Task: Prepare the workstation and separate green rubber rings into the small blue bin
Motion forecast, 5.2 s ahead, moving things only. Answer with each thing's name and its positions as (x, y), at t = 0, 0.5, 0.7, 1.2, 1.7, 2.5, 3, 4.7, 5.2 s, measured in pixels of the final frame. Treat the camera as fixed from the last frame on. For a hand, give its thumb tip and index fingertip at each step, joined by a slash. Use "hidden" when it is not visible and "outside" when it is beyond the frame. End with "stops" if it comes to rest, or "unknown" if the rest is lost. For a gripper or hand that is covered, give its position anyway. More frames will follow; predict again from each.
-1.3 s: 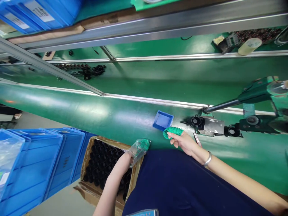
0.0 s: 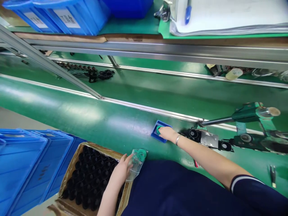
small clear plastic bag: (136, 163) (139, 158) (139, 153) (141, 163) (139, 165) (138, 179) (142, 184) (150, 197) (148, 198)
bunch of green rubber rings: (141, 155) (139, 149) (138, 150) (145, 157) (157, 155) (156, 163) (150, 164) hidden hidden
left hand: (123, 164)/(125, 154) (123, 153)/(126, 151) (124, 154)/(126, 148) (118, 163)/(125, 155) (119, 192)/(124, 190) (150, 165)/(149, 157) (147, 164)/(143, 155) unknown
right hand: (153, 135)/(154, 133) (154, 131)/(155, 132) (153, 132)/(154, 132) (143, 140)/(133, 153) (150, 138)/(142, 147) (149, 148)/(143, 162) (149, 158)/(151, 163) (154, 161)/(154, 159) (152, 166)/(148, 160)

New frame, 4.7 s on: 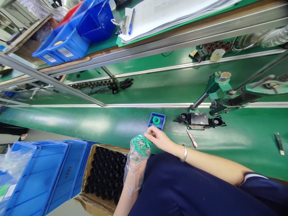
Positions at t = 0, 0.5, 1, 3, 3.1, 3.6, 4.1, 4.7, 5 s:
small clear plastic bag: (137, 161) (135, 161) (139, 155) (124, 165) (121, 165) (115, 156) (116, 136) (122, 132) (120, 134)
bunch of green rubber rings: hidden hidden (142, 152) (128, 175) (126, 171) (120, 163) (108, 166) (111, 160) (112, 144)
right hand: (138, 135)/(139, 136) (136, 139)/(134, 136) (141, 125)/(142, 128) (120, 144)/(127, 143) (117, 145)/(123, 145) (113, 138)/(112, 139) (114, 121)/(114, 122) (121, 129)/(126, 130) (119, 137)/(124, 133)

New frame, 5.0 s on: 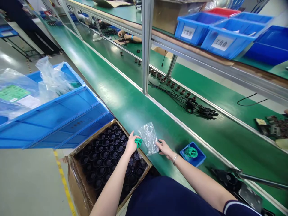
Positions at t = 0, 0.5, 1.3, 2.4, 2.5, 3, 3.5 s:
small clear plastic bag: (148, 138) (152, 139) (154, 133) (151, 137) (150, 137) (151, 133) (148, 134)
bunch of green rubber rings: (138, 142) (139, 140) (142, 150) (142, 151) (142, 151) (140, 149) (138, 149)
left hand: (129, 143)/(133, 139) (130, 138)/(135, 138) (133, 146)/(140, 145) (135, 147)/(140, 147) (135, 147)/(140, 147) (135, 146)/(137, 144) (133, 145)/(135, 143)
right hand: (148, 142)/(151, 140) (154, 139)/(157, 139) (161, 124)/(160, 125) (157, 126)/(156, 129) (155, 126)/(154, 129) (157, 121)/(155, 125) (153, 134)/(155, 135)

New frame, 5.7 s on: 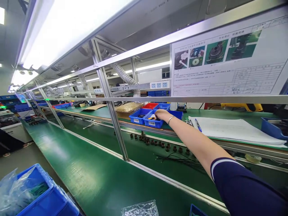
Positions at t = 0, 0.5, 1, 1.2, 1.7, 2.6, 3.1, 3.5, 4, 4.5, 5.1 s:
right hand: (145, 113)/(147, 113) (152, 111)/(151, 112) (150, 171)/(145, 169) outside outside outside outside outside outside outside outside

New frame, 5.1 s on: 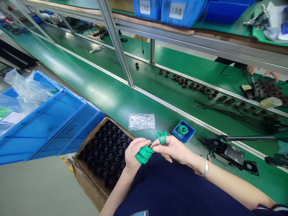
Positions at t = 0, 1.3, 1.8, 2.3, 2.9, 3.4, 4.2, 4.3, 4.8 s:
small bunch of green rubber rings: (162, 138) (165, 136) (160, 139) (171, 129) (161, 137) (156, 142) (160, 139) (160, 139) (161, 136)
right hand: (147, 147)/(147, 148) (150, 144)/(151, 146) (145, 150)/(144, 152) (158, 130)/(155, 135) (147, 147)/(148, 148) (144, 155)/(143, 155) (149, 150)/(148, 150) (149, 148)/(151, 149) (148, 144)/(148, 146)

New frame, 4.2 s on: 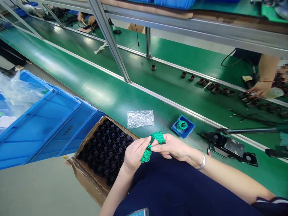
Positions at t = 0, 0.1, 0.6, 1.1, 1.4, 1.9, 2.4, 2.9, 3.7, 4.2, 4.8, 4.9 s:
bunch of green rubber rings: (146, 155) (146, 155) (142, 153) (147, 154) (147, 154) (140, 152) (144, 154) (146, 157) (139, 157) (141, 154) (141, 157) (141, 158)
small bunch of green rubber rings: (158, 137) (159, 137) (159, 134) (157, 138) (157, 138) (170, 121) (157, 137) (159, 136) (167, 125) (158, 138) (160, 136) (160, 136)
left hand: (140, 147)/(143, 138) (139, 149)/(144, 140) (139, 145)/(141, 140) (141, 147)/(144, 138) (141, 146)/(143, 137) (136, 142)/(140, 137) (140, 145)/(142, 138) (139, 150)/(145, 143) (132, 148)/(138, 146) (139, 148)/(140, 144) (138, 150)/(140, 148) (139, 150)/(140, 148)
right hand: (146, 149)/(146, 149) (147, 147)/(149, 147) (146, 143)/(146, 145) (143, 148)/(144, 152) (142, 151)/(143, 153) (159, 121)/(156, 128) (144, 150)/(145, 150) (146, 145)/(147, 147) (156, 123)/(154, 130) (144, 153)/(144, 152) (148, 146)/(150, 147) (147, 146)/(149, 147)

